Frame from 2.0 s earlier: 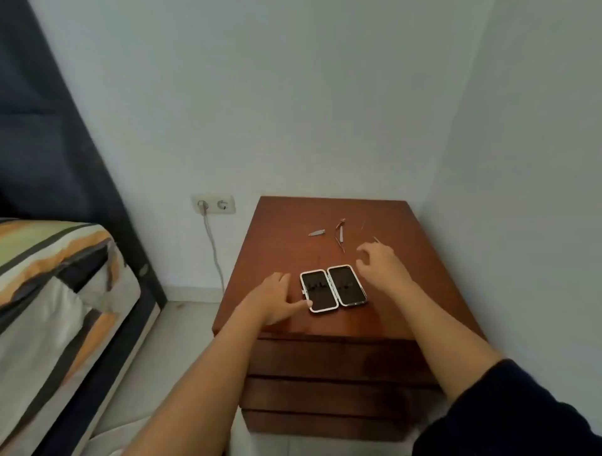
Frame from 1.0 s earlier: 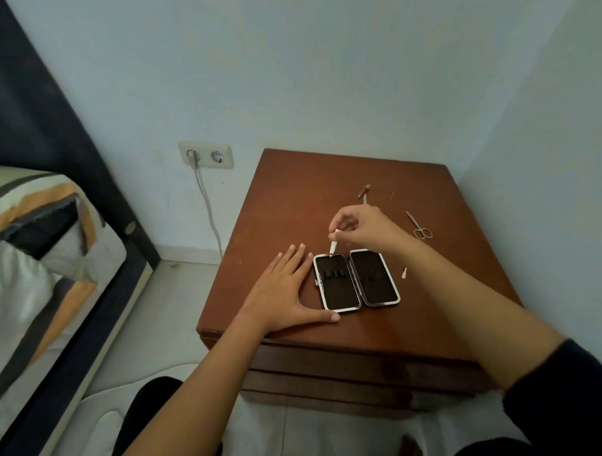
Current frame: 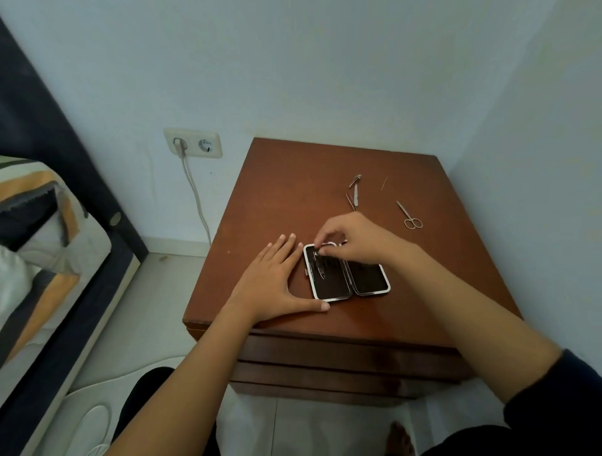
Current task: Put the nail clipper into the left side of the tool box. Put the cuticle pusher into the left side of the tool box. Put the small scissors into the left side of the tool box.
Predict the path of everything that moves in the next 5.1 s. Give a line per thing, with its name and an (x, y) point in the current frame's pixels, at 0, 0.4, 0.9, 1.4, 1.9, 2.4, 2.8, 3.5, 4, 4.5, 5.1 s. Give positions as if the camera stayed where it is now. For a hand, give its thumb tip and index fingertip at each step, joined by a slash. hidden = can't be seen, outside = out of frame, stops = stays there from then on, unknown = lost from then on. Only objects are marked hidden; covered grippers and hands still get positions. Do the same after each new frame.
slanted silver cuticle clipper: (355, 181) (354, 182) (361, 177) (336, 248) (335, 262) stops
small silver scissors: (410, 217) (410, 217) (410, 217) (410, 217) (410, 217) (408, 216) (405, 215) (354, 276) (337, 283) (328, 278) (328, 271)
right hand: (321, 249)/(316, 247) (366, 184)/(350, 171) (369, 176)/(360, 176) (337, 239)/(334, 238) (333, 252)/(324, 252) (413, 221)/(418, 225) (416, 218)/(412, 223) (359, 281)/(369, 303) (345, 287)/(355, 296) (338, 298)/(332, 287) (344, 271)/(336, 255)

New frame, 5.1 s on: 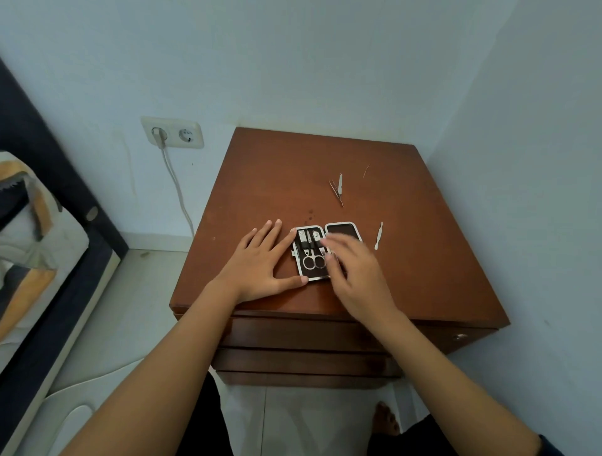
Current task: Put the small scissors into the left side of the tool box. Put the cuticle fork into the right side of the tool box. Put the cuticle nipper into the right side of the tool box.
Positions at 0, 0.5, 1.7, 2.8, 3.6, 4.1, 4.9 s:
metal tweezers: (336, 194) (330, 191) (343, 231) (348, 249) stops
flat pointed metal nail file: (340, 183) (340, 183) (340, 183) (340, 181) (338, 203) (339, 201) (342, 239)
right hand: (329, 252)/(321, 238) (340, 197)/(338, 194) (340, 235)/(328, 214) (340, 200)/(335, 191) (345, 205)/(351, 211) (349, 205)/(352, 211) (352, 244)/(346, 243)

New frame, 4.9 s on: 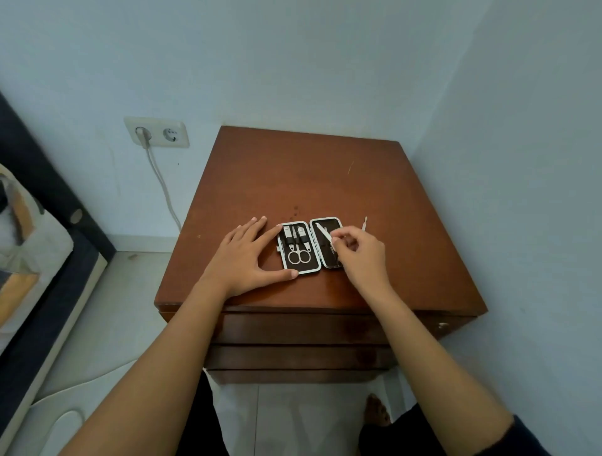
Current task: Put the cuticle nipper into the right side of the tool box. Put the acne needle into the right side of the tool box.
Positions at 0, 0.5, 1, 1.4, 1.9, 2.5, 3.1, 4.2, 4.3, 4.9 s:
flat pointed metal nail file: (325, 233) (329, 254) (325, 252) (323, 247) (320, 243) (324, 247) stops
thin metal needle pick: (350, 169) (350, 169) (350, 169) (350, 169) (350, 169) (350, 169) (350, 169) (388, 212) (390, 225) (379, 239)
right hand: (335, 238)/(330, 237) (340, 260)/(333, 261) (328, 260)/(327, 252) (329, 264)/(328, 247) (328, 267)/(329, 251) (331, 274)/(328, 256) (342, 246)/(343, 233) (387, 234)/(382, 219) (393, 246)/(386, 234) (387, 239)/(386, 244)

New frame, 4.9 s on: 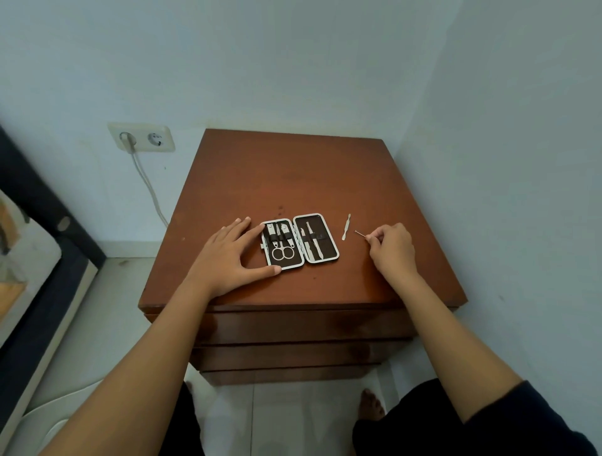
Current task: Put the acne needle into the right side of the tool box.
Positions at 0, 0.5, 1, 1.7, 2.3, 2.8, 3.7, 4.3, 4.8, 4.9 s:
thin metal needle pick: (362, 235) (331, 241) (328, 245) (323, 245) stops
double-ended metal cuticle pusher: (346, 227) (346, 227) (346, 227) (346, 227) (346, 227) (346, 227) (347, 222) (354, 230) (340, 248) (338, 247)
right hand: (370, 235)/(369, 240) (339, 247)/(334, 247) (333, 245)/(329, 243) (325, 250)/(326, 242) (326, 264)/(327, 251) (325, 265)/(327, 253) (338, 242)/(339, 226) (352, 237)/(359, 240) (343, 246)/(339, 247) (340, 249)/(335, 245)

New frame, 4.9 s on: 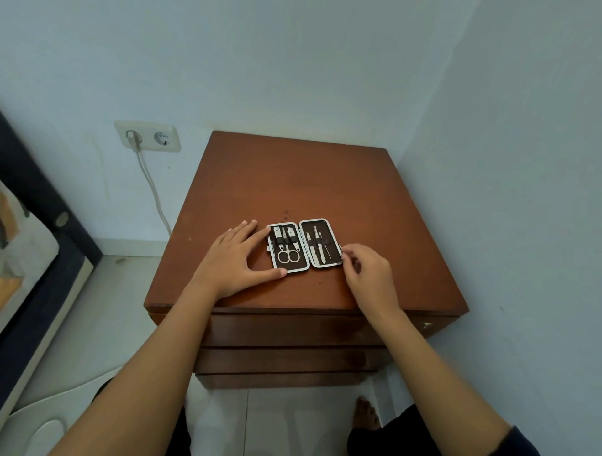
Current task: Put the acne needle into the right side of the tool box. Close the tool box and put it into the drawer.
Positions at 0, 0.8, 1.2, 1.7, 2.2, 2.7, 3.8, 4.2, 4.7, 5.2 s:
double-ended metal cuticle pusher: (343, 253) (335, 253) (335, 251) (331, 242) (331, 244) hidden hidden hidden hidden hidden
wooden nightstand drawer: (301, 331) (301, 331) (301, 331) (301, 331) (301, 331) (301, 331) (301, 331) (304, 348) (315, 423) (316, 433)
left hand: (284, 272)/(271, 223) (284, 273)/(271, 224) (284, 273)/(271, 224) (285, 273)/(272, 225) (288, 273)/(271, 223) (292, 253)/(285, 241) (167, 287)/(142, 279) (162, 312)/(152, 303) (125, 437)/(108, 413) (222, 301)/(191, 276)
right hand: (346, 254)/(340, 251) (344, 264)/(342, 260) (338, 263)/(340, 254) (335, 263)/(336, 249) (344, 251)/(342, 259) (344, 230)/(337, 229) (450, 312)/(471, 303) (450, 319)/(466, 315) (510, 432)/(515, 414) (404, 321)/(408, 296)

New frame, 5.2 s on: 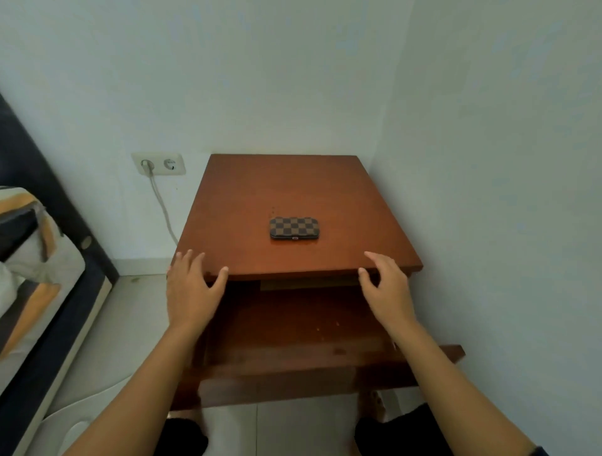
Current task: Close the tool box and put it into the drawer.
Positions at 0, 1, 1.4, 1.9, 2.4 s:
checkered manicure case: (294, 228) (292, 311) (299, 335) (308, 335) (308, 335)
wooden nightstand drawer: (306, 362) (306, 362) (306, 362) (306, 362) (301, 340)
left hand: (225, 266)/(200, 253) (239, 241)/(224, 223) (238, 239)/(223, 224) (270, 312)/(256, 288) (278, 300)/(265, 273)
right hand: (361, 267)/(365, 251) (279, 329)/(268, 293) (295, 351)/(281, 323) (313, 333)/(315, 309) (309, 308)/(321, 276)

